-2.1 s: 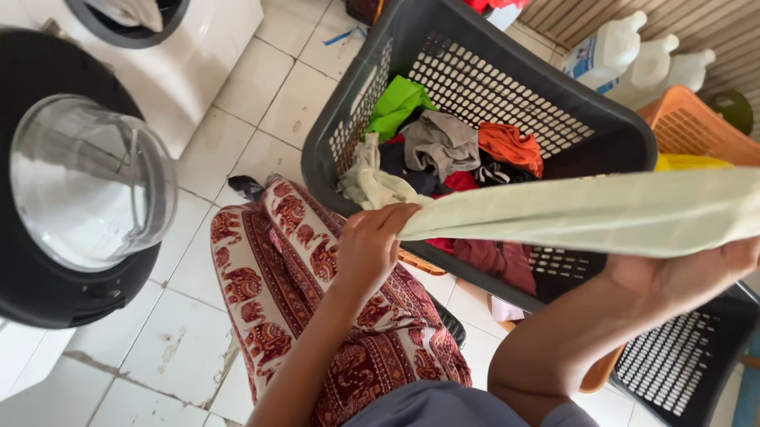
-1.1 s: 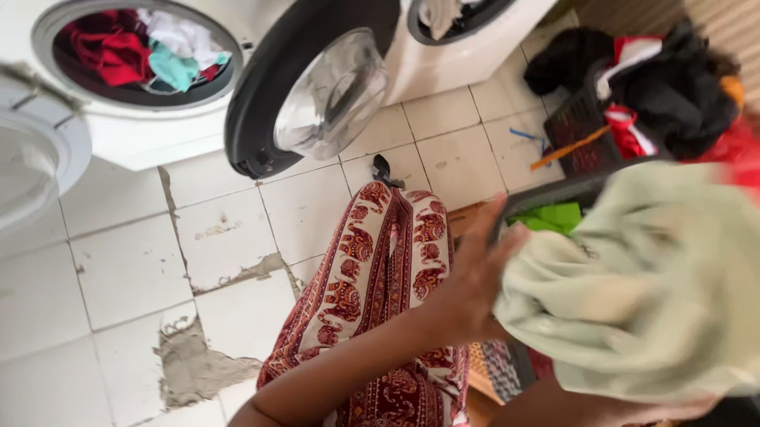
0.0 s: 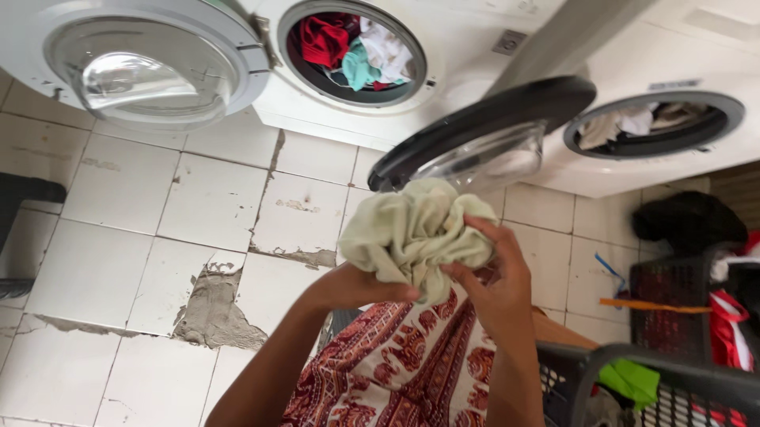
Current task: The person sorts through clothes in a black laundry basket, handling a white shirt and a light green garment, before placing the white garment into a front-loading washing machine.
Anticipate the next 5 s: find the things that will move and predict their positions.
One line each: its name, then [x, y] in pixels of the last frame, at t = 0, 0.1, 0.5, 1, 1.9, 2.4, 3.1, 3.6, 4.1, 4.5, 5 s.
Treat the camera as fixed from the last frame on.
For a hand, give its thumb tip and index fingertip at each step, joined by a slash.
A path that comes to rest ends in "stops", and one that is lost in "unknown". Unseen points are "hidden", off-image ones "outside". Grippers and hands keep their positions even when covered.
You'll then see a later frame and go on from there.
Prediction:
light green garment: [416, 235] [412, 218] [348, 150] [363, 111] [388, 52] stops
orange garment: outside outside outside outside outside outside outside outside outside [693, 416] outside
left hand: [418, 295]/[426, 265] [393, 272]/[407, 247] [348, 169]/[314, 139] [386, 68]/[386, 60] [355, 137]/[330, 92] [470, 285]/[478, 229] outside outside/[609, 417] outside/[621, 423] outside/[685, 407] [659, 394]/[698, 383]
right hand: [443, 262]/[467, 216] [435, 231]/[469, 187] [412, 197]/[430, 143] [475, 196]/[485, 166] [459, 194]/[478, 171] [519, 302]/[561, 289] outside outside outside outside outside

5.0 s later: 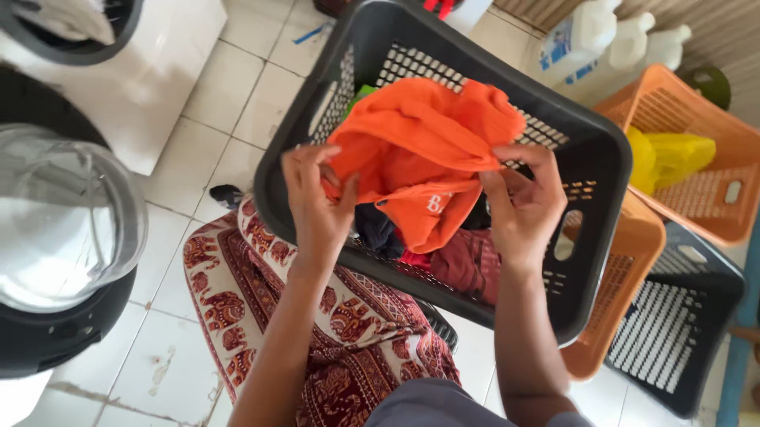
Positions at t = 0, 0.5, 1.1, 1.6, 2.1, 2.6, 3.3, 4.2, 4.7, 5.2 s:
orange garment: [418, 152] [390, 192] [383, 199] [339, 208] [439, 213] [349, 183] [432, 184] [344, 197] [385, 202] [370, 195]
left hand: [351, 176]/[335, 148] [243, 207]/[250, 191] [269, 223]/[265, 204] [227, 184]/[261, 159] [354, 233]/[368, 205] [266, 209]/[289, 151] [328, 186]/[340, 161] [321, 182]/[343, 154] [363, 204]/[345, 184] [307, 169]/[331, 174]
right hand: [486, 169]/[502, 154] [431, 170]/[441, 166] [438, 159]/[441, 152] [396, 200]/[379, 183] [506, 171]/[487, 167] [428, 183]/[427, 155] [524, 184]/[519, 172] [379, 208]/[387, 197] [392, 184]/[415, 187] [421, 190]/[416, 188]

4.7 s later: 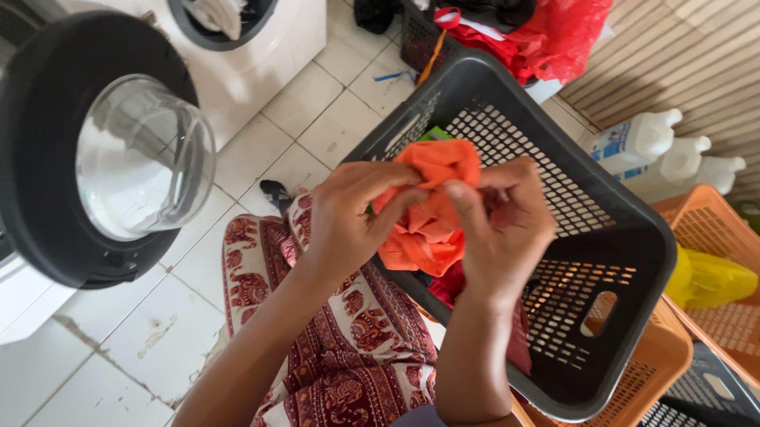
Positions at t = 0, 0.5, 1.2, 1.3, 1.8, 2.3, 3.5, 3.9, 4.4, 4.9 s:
orange garment: [430, 208] [414, 201] [399, 208] [406, 207] [413, 208] [315, 147] [450, 164] [426, 166] [410, 202] [446, 209]
left hand: [420, 198]/[407, 178] [375, 159]/[391, 169] [391, 154]/[406, 169] [408, 180]/[404, 159] [395, 174]/[412, 171] [238, 98]/[260, 86] [441, 180]/[427, 182] [321, 117]/[355, 120] [387, 150]/[413, 156] [413, 171]/[397, 144]
right hand: [450, 185]/[470, 192] [469, 201]/[464, 199] [437, 188]/[422, 193] [454, 185]/[442, 191] [403, 232]/[429, 190] [418, 213]/[428, 199] [484, 192]/[482, 195] [574, 192]/[563, 195] [441, 214]/[457, 197] [515, 194]/[499, 205]

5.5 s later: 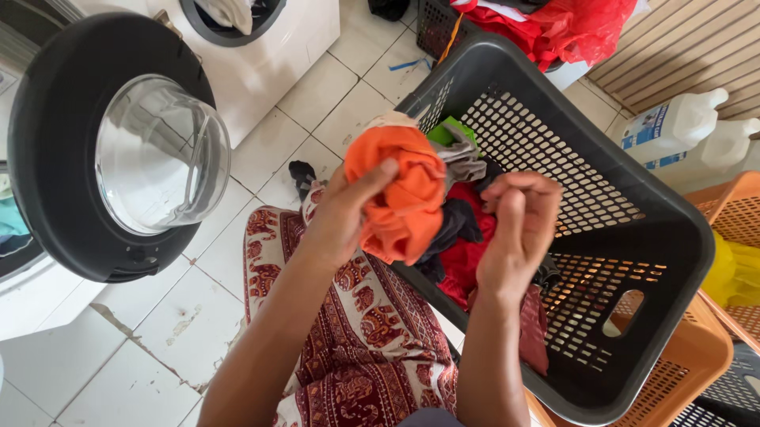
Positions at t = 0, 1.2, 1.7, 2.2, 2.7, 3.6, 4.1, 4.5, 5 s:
orange garment: [398, 190] [422, 189] [412, 185] [464, 219] [424, 211] [433, 196] [447, 187] [438, 193] [474, 183]
left hand: [392, 160]/[411, 140] [389, 148]/[409, 134] [410, 192]/[411, 142] [449, 211]/[431, 183] [397, 149]/[423, 165] [434, 209]/[437, 172] [440, 219]/[430, 151] [396, 170]/[398, 160] [431, 194]/[413, 173]
right hand: [511, 188]/[509, 181] [479, 188]/[480, 184] [473, 195]/[477, 188] [516, 191]/[511, 202] [475, 186]/[495, 177] [435, 210]/[438, 198] [477, 183]/[468, 179] [498, 205]/[502, 169] [495, 179]/[525, 156]

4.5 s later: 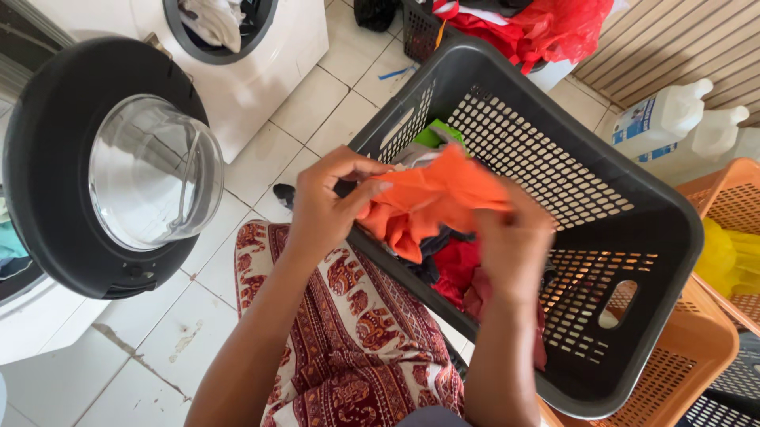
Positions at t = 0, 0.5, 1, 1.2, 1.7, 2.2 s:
orange garment: [427, 199] [462, 188] [501, 159] [426, 178] [402, 175] [447, 220]
left hand: [384, 179]/[385, 169] [421, 201]/[404, 181] [390, 170]/[396, 181] [347, 134]/[360, 145] [357, 130]/[363, 115] [449, 226]/[435, 196]
right hand: [488, 209]/[490, 173] [479, 184]/[508, 160] [608, 159]/[692, 138] [577, 154]/[641, 132] [439, 199]/[450, 198] [494, 176]/[475, 178]

